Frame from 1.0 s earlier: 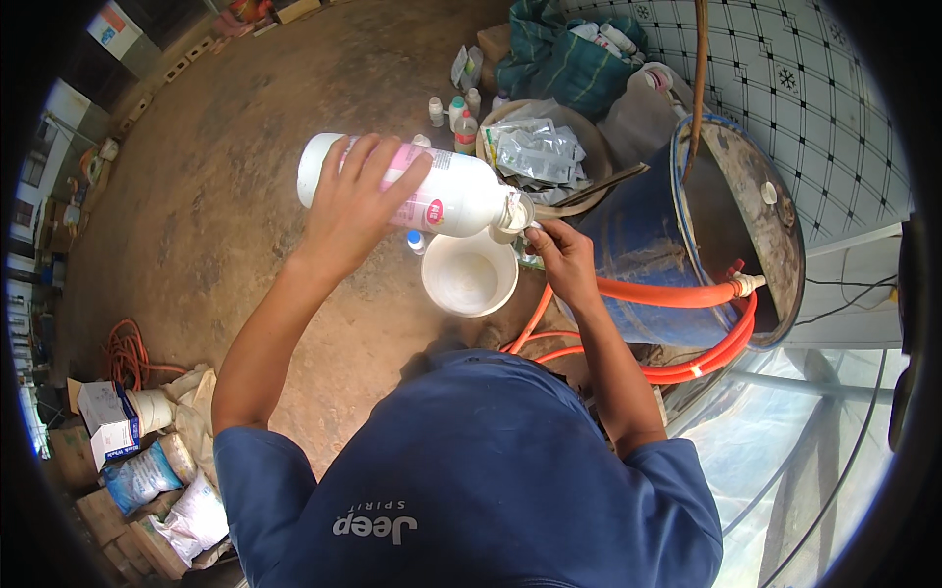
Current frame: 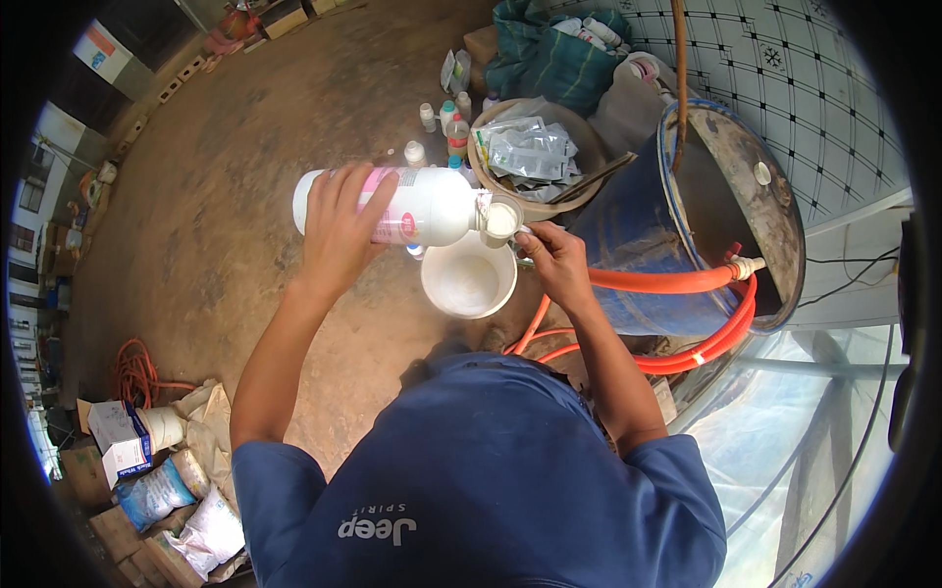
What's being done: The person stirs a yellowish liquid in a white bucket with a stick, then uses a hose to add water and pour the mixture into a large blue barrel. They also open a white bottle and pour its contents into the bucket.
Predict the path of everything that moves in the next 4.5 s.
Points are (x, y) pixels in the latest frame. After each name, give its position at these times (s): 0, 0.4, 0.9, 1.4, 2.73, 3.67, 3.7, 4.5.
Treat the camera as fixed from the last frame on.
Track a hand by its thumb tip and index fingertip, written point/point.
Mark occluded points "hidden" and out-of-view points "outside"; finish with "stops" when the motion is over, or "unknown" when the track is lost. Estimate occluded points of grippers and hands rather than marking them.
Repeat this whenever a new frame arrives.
large white bottle with pink label: (391, 206) (384, 215) (396, 236) (384, 287) (355, 293) (378, 264) (378, 262) (367, 212)
small clear measuring cup: (500, 222) (497, 218) (505, 231) (486, 262) (480, 256) (470, 253) (468, 251) (457, 224)
left hand: (380, 238)/(394, 177) (381, 249)/(373, 189) (405, 265)/(367, 221) (395, 313)/(352, 278) (367, 316)/(326, 281) (379, 293)/(354, 245) (380, 291)/(355, 243) (358, 240)/(374, 184)
right hand: (517, 235)/(517, 230) (516, 232)/(515, 228) (520, 249)/(523, 244) (487, 264)/(500, 260) (480, 254)/(491, 253) (482, 272)/(485, 269) (480, 272)/(484, 269) (470, 246)/(475, 245)

